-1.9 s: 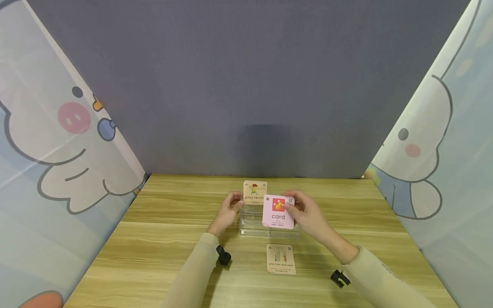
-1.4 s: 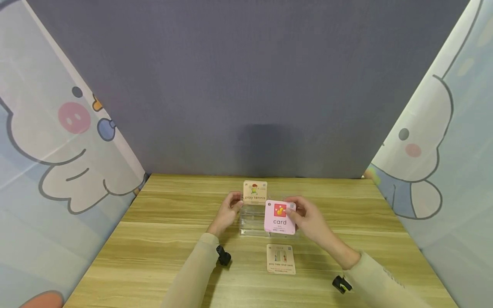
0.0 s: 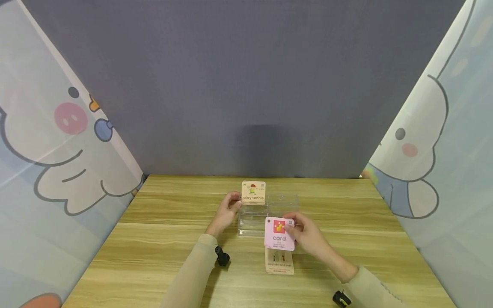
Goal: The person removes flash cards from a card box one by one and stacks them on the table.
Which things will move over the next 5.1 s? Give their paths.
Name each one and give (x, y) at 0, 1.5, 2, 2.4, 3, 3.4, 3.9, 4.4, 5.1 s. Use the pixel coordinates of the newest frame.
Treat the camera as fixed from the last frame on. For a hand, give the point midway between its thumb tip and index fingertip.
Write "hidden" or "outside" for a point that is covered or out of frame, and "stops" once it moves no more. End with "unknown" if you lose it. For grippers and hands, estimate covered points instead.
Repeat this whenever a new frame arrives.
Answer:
pink flash card labeled "card": (280, 234) (280, 248) (280, 253) (280, 254) (279, 256) stops
right hand: (285, 227) (283, 243) (283, 247) (283, 248) (282, 251) stops

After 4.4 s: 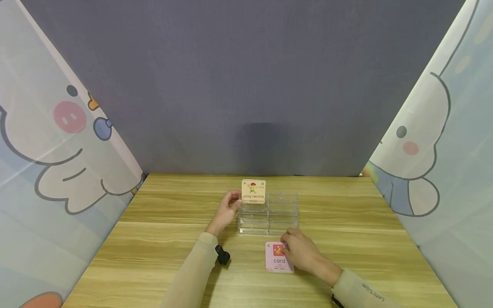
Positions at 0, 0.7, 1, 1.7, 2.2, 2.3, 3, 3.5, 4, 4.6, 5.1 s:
right hand: (282, 253) (280, 251) (278, 245) (275, 230) (273, 218) (273, 215) (268, 201) (266, 192) (260, 186) stops

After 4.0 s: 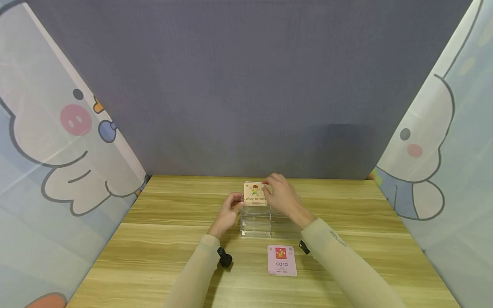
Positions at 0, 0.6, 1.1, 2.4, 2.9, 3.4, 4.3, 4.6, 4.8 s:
yellow "play tennis" flash card: (256, 194) (255, 194) (256, 194) (258, 190) (260, 188) (262, 189) (267, 191) (269, 192) (271, 194)
right hand: (262, 188) (259, 188) (259, 188) (262, 184) (263, 181) (266, 181) (273, 184) (274, 186) (276, 187)

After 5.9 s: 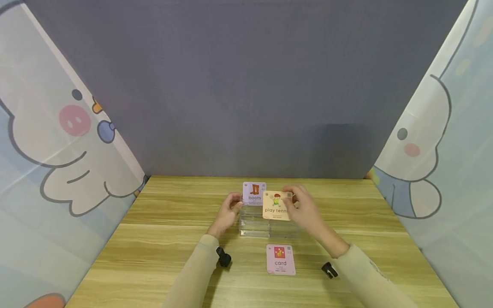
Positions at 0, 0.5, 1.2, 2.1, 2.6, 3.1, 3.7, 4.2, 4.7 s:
yellow "play tennis" flash card: (277, 205) (278, 209) (281, 216) (283, 226) (286, 234) (284, 243) (283, 249) (281, 254) (280, 256)
right hand: (283, 199) (285, 202) (288, 210) (290, 221) (292, 229) (290, 238) (288, 245) (285, 249) (284, 252)

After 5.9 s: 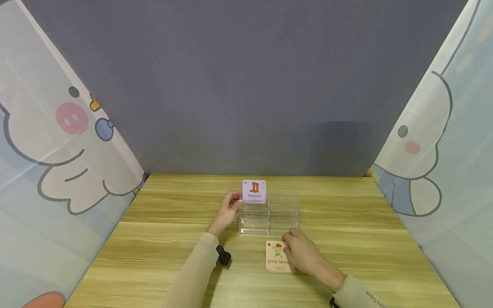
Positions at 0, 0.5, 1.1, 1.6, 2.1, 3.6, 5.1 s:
right hand: (284, 252) (283, 253) (283, 251) (280, 243) (277, 232) (268, 198) (258, 181)

